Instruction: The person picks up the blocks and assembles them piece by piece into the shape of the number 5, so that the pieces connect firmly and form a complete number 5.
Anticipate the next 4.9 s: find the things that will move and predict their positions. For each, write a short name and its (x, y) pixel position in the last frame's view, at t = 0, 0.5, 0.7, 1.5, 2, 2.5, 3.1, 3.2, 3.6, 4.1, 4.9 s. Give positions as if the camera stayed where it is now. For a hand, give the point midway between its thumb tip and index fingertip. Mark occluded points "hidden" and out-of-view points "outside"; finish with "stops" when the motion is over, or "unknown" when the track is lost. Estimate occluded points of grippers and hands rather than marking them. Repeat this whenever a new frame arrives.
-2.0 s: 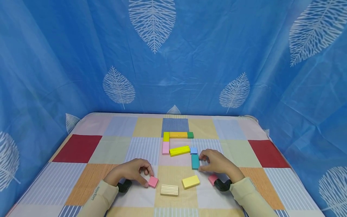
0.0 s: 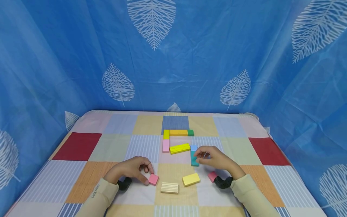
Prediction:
pale yellow rectangular block: (191, 180) (191, 180) (191, 180) (191, 179) (189, 175) (190, 172) (190, 171) (190, 171) (189, 171) (190, 171) (185, 174)
right hand: (197, 161) (193, 169) (194, 173) (193, 181) (192, 177) (192, 174) (192, 173) (192, 173) (192, 173) (192, 173) (182, 177)

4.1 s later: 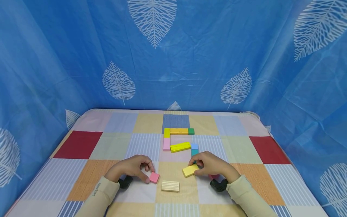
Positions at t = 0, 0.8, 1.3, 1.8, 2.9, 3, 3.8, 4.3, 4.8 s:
striped natural wood block: (171, 186) (171, 186) (171, 186) (170, 186) (172, 176) (173, 176) (174, 173) stops
right hand: (193, 172) (182, 175) (176, 183) (175, 189) (177, 179) (177, 178) (179, 175) (179, 175) (179, 172)

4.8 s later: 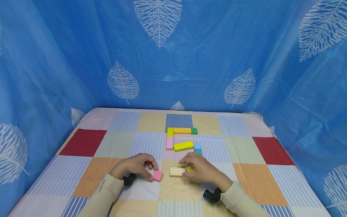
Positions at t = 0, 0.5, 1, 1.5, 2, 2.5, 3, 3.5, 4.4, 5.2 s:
small pink square block: (158, 176) (158, 176) (158, 176) (158, 176) (158, 176) (159, 175) (161, 173) (164, 172) hidden (165, 171)
right hand: (182, 170) (192, 163) (207, 160) (219, 167) (221, 174) (221, 174) (220, 174) (220, 174) (220, 175) (217, 172)

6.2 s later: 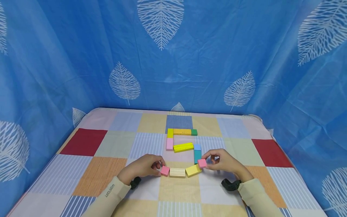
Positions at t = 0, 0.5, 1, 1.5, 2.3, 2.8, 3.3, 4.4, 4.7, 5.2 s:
small pink square block: (202, 163) (195, 161) (187, 160) (180, 160) (172, 161) stops
left hand: (163, 173) (163, 173) (163, 173) (163, 173) (163, 172) (163, 172) (163, 173) (163, 173) (164, 165) (173, 161)
right hand: (205, 165) (198, 163) (190, 162) (183, 161) (174, 163) (179, 158) (190, 154) (200, 169) stops

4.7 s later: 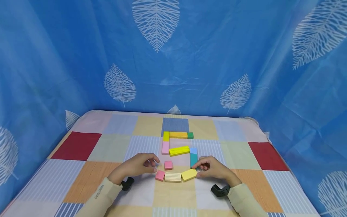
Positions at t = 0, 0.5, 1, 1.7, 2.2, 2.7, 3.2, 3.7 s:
small pink square block: (169, 165) (169, 165) (168, 165) (156, 161) (153, 164) (154, 167) (154, 166) hidden
left hand: (159, 169) (168, 165) (167, 167) (157, 163) (154, 165) (155, 167) (155, 168) unknown

